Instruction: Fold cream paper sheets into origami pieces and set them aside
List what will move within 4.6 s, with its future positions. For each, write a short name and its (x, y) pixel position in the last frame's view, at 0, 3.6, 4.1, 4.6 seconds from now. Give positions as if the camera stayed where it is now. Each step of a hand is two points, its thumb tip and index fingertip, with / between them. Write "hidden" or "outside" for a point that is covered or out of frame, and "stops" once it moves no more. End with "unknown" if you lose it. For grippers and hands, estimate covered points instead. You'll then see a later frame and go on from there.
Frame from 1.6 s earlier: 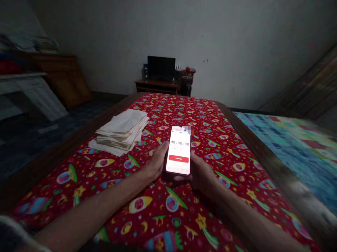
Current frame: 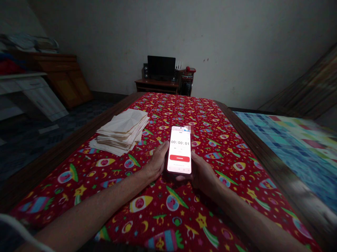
left hand: (174, 141)/(177, 145) (125, 131)/(127, 129) (124, 129)/(124, 132) (132, 126)/(131, 130)

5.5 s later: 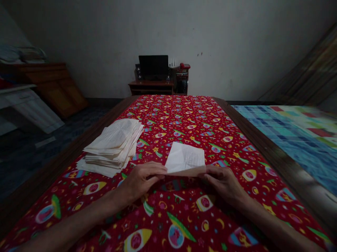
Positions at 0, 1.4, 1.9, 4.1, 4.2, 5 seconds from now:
cream paper sheet: (185, 158) (181, 168) (181, 169) (113, 137) stops
left hand: (162, 176)/(168, 176) (196, 181)/(191, 184) (192, 179)/(190, 182) (84, 139)/(85, 142) unknown
right hand: (200, 175)/(198, 182) (195, 181)/(191, 182) (195, 181)/(191, 182) (210, 182)/(203, 182) stops

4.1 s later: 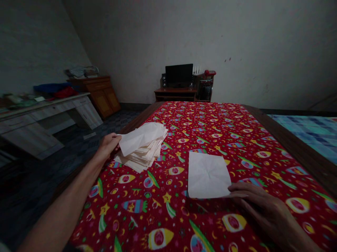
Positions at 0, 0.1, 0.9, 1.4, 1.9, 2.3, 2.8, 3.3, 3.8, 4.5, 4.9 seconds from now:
right hand: (239, 200)/(230, 198) (239, 200)/(230, 198) (240, 199)/(230, 199) (234, 206)/(224, 204) (227, 181)/(232, 191) (225, 180)/(228, 189) (220, 187)/(223, 194) (221, 183)/(228, 194) (220, 178)/(226, 189) stops

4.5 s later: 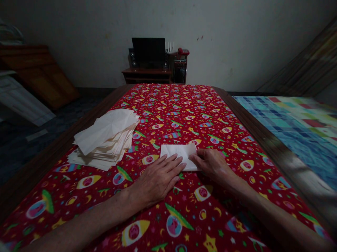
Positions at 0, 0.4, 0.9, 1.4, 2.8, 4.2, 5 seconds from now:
left hand: (178, 178)/(187, 165) (178, 180)/(188, 168) (178, 182)/(187, 172) (169, 186)/(180, 170) (163, 163)/(173, 159) (168, 161)/(170, 162) (170, 153)/(164, 155)
right hand: (192, 155)/(199, 165) (193, 156)/(199, 164) (194, 166)/(189, 154) (196, 201)/(190, 173) (193, 160)/(186, 158) (195, 164)/(193, 167) (194, 160)/(196, 164)

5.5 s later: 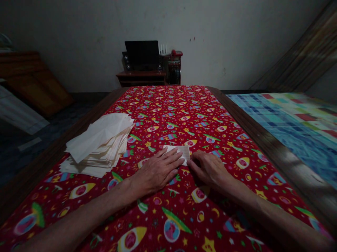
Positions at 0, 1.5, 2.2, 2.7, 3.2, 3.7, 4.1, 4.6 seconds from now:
cream paper sheet: (178, 154) (176, 152) (176, 156) (176, 156) (176, 156) (177, 155) (188, 141) (178, 158)
left hand: (177, 172)/(185, 162) (176, 176)/(185, 164) (159, 177)/(170, 165) (162, 175)/(173, 165) (158, 172)/(170, 165) (157, 170)/(169, 162) (155, 164)/(158, 145) (168, 176)/(171, 175)
right hand: (189, 161)/(196, 167) (188, 172)/(178, 162) (192, 182)/(185, 167) (191, 179)/(183, 167) (190, 166)/(194, 161) (189, 163)/(193, 166) (202, 152)/(203, 155) (186, 172)/(188, 176)

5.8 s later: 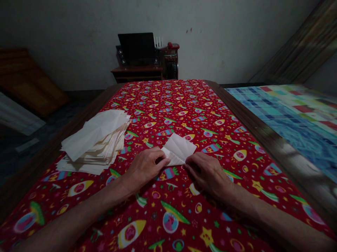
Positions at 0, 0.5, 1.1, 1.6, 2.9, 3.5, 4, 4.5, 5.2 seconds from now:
cream paper sheet: (178, 150) (177, 151) (178, 150) (178, 151) (179, 150) (177, 150) (176, 151) (177, 151) (180, 161)
left hand: (168, 159)/(162, 164) (168, 159)/(162, 163) (167, 160)/(161, 164) (167, 159)/(162, 163) (172, 167)/(178, 162) (163, 173)/(175, 166) (152, 174)/(166, 166) (163, 165)/(170, 162) (163, 172)/(174, 165)
right hand: (188, 165)/(187, 168) (189, 176)/(183, 172) (191, 173)/(183, 169) (190, 174)/(183, 170) (189, 173)/(184, 171) (189, 172)/(184, 171) (188, 172)/(186, 173) (193, 146)/(189, 139) (195, 182)/(188, 176)

